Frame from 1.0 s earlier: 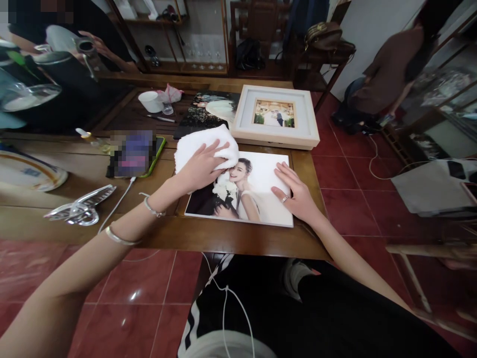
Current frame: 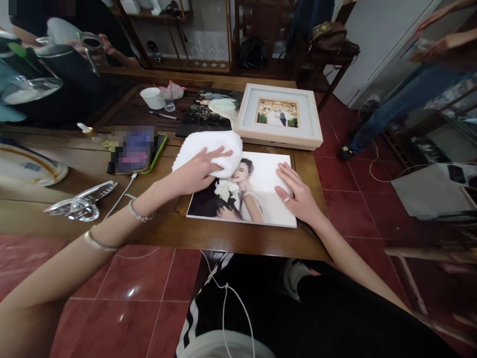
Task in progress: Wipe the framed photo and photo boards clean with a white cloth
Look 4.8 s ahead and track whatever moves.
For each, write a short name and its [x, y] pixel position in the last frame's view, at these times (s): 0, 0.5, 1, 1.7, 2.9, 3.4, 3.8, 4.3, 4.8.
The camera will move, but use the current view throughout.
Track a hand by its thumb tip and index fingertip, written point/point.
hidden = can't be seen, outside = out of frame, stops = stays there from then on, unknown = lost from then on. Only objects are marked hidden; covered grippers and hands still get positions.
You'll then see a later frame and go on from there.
white cloth: [209, 155] [196, 205] [221, 159] [240, 193] [246, 178] [254, 225] [248, 169] [263, 156] [202, 158]
left hand: [208, 176]/[222, 180] [186, 242]/[202, 250] [226, 180]/[241, 178] [248, 227]/[258, 223] [264, 200]/[269, 195] [277, 266]/[277, 253] [258, 177]/[258, 182] [272, 167]/[276, 172] [202, 176]/[211, 185]
right hand: [275, 188]/[272, 168] [275, 187]/[272, 168] [275, 189]/[272, 169] [279, 184]/[273, 167] [285, 181]/[278, 164] [284, 181]/[276, 165] [277, 188]/[269, 170] stops

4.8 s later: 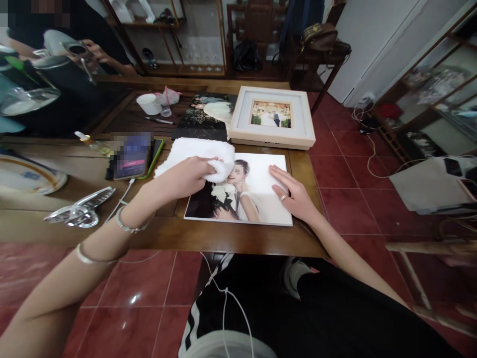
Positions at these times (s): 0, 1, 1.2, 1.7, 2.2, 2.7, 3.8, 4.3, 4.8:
white cloth: [197, 160] [179, 217] [191, 196] [194, 157] [190, 219] [190, 155] [208, 156] [222, 218] [236, 160]
left hand: [197, 178]/[206, 187] [175, 248]/[195, 257] [186, 222]/[206, 225] [195, 178]/[208, 182] [178, 253]/[198, 264] [197, 178]/[208, 180] [221, 178]/[226, 175] [232, 253]/[234, 253] [251, 181]/[259, 175]

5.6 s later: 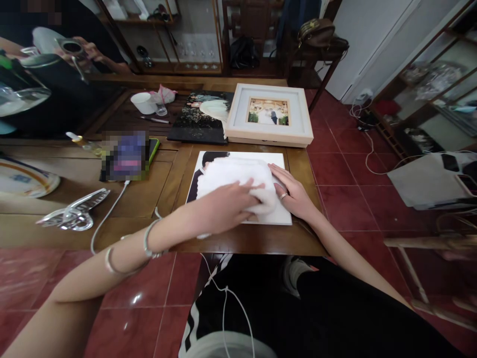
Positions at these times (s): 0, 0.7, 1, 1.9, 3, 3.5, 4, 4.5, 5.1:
white cloth: [236, 187] [255, 211] [245, 254] [261, 159] [195, 173] [193, 180] [199, 188] [196, 163] [207, 199]
left hand: [250, 209]/[259, 209] [278, 241]/[280, 235] [260, 300]/[263, 292] [263, 170]/[273, 177] [196, 198]/[211, 199] [195, 207]/[211, 206] [191, 214]/[212, 216] [194, 183]/[208, 187] [203, 229]/[222, 231]
right hand: [274, 184]/[265, 166] [283, 176]/[275, 159] [272, 186]/[269, 162] [269, 188]/[263, 170] [271, 189]/[268, 164] unknown

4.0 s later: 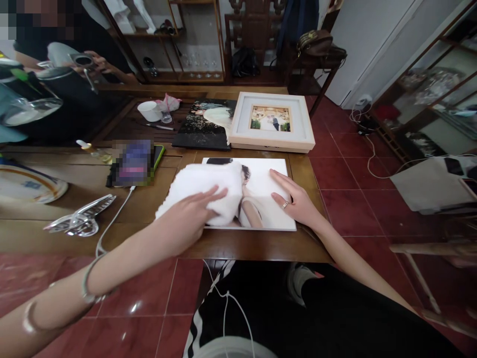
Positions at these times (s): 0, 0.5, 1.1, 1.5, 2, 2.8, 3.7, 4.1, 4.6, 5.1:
white cloth: [202, 194] [199, 169] [210, 205] [215, 164] [227, 219] [242, 221] [248, 223] [235, 176] [242, 163] [183, 179]
left hand: [195, 220]/[215, 222] [197, 189]/[211, 193] [206, 235]/[225, 237] [234, 186]/[237, 178] [245, 253]/[242, 252] [260, 252]/[261, 249] [266, 253]/[266, 254] [233, 187]/[241, 194] [244, 176]/[251, 183] [185, 204]/[200, 206]

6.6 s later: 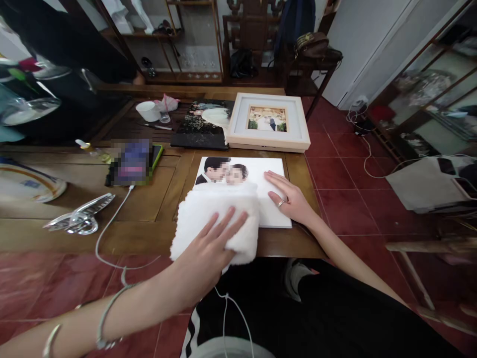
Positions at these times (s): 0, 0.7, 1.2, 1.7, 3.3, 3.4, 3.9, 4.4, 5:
white cloth: [216, 223] [238, 214] [157, 191] [155, 191] [176, 195] [190, 202] [183, 201] [172, 194] [173, 188]
white wedding portrait photo board: [238, 191] [238, 191] [238, 191] [239, 191] [266, 157] [264, 157] [256, 176] [241, 194] [238, 191]
left hand: [219, 258]/[230, 260] [246, 245]/[249, 252] [181, 208]/[170, 213] [180, 207]/[170, 206] [250, 245]/[226, 222] [253, 240]/[228, 215] [218, 228]/[215, 223] [217, 236]/[199, 214] [212, 220]/[199, 209]
right hand: [269, 193]/[262, 175] [290, 177]/[284, 160] [227, 244]/[224, 193] [224, 222]/[201, 211] [291, 158]/[297, 151] [284, 164]/[293, 157] [275, 190]/[287, 165] [280, 217]/[289, 225] [264, 202]/[264, 195]

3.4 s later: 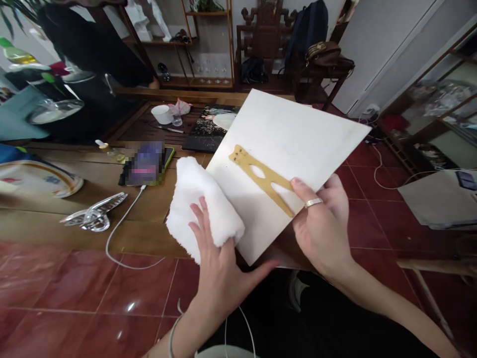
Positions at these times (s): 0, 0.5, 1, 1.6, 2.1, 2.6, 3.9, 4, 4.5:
white cloth: [201, 207] [194, 205] [183, 196] [184, 191] [185, 191] [184, 192] [195, 222] [199, 205] [212, 164]
white wedding portrait photo board: [278, 167] [267, 184] [250, 201] [247, 198] stops
left hand: [262, 250]/[237, 222] [226, 234]/[223, 229] [224, 242]/[207, 218] [220, 225]/[207, 213] [224, 223]/[212, 212] [220, 218]/[211, 212] [193, 254]/[200, 265] [199, 234]/[209, 242] [218, 182]/[224, 179]
right hand: [299, 176]/[309, 169] [288, 200]/[300, 175] [289, 228]/[298, 237] [273, 210]/[273, 203] [251, 232]/[240, 215] [277, 195]/[276, 179] [278, 194]/[270, 183] stops

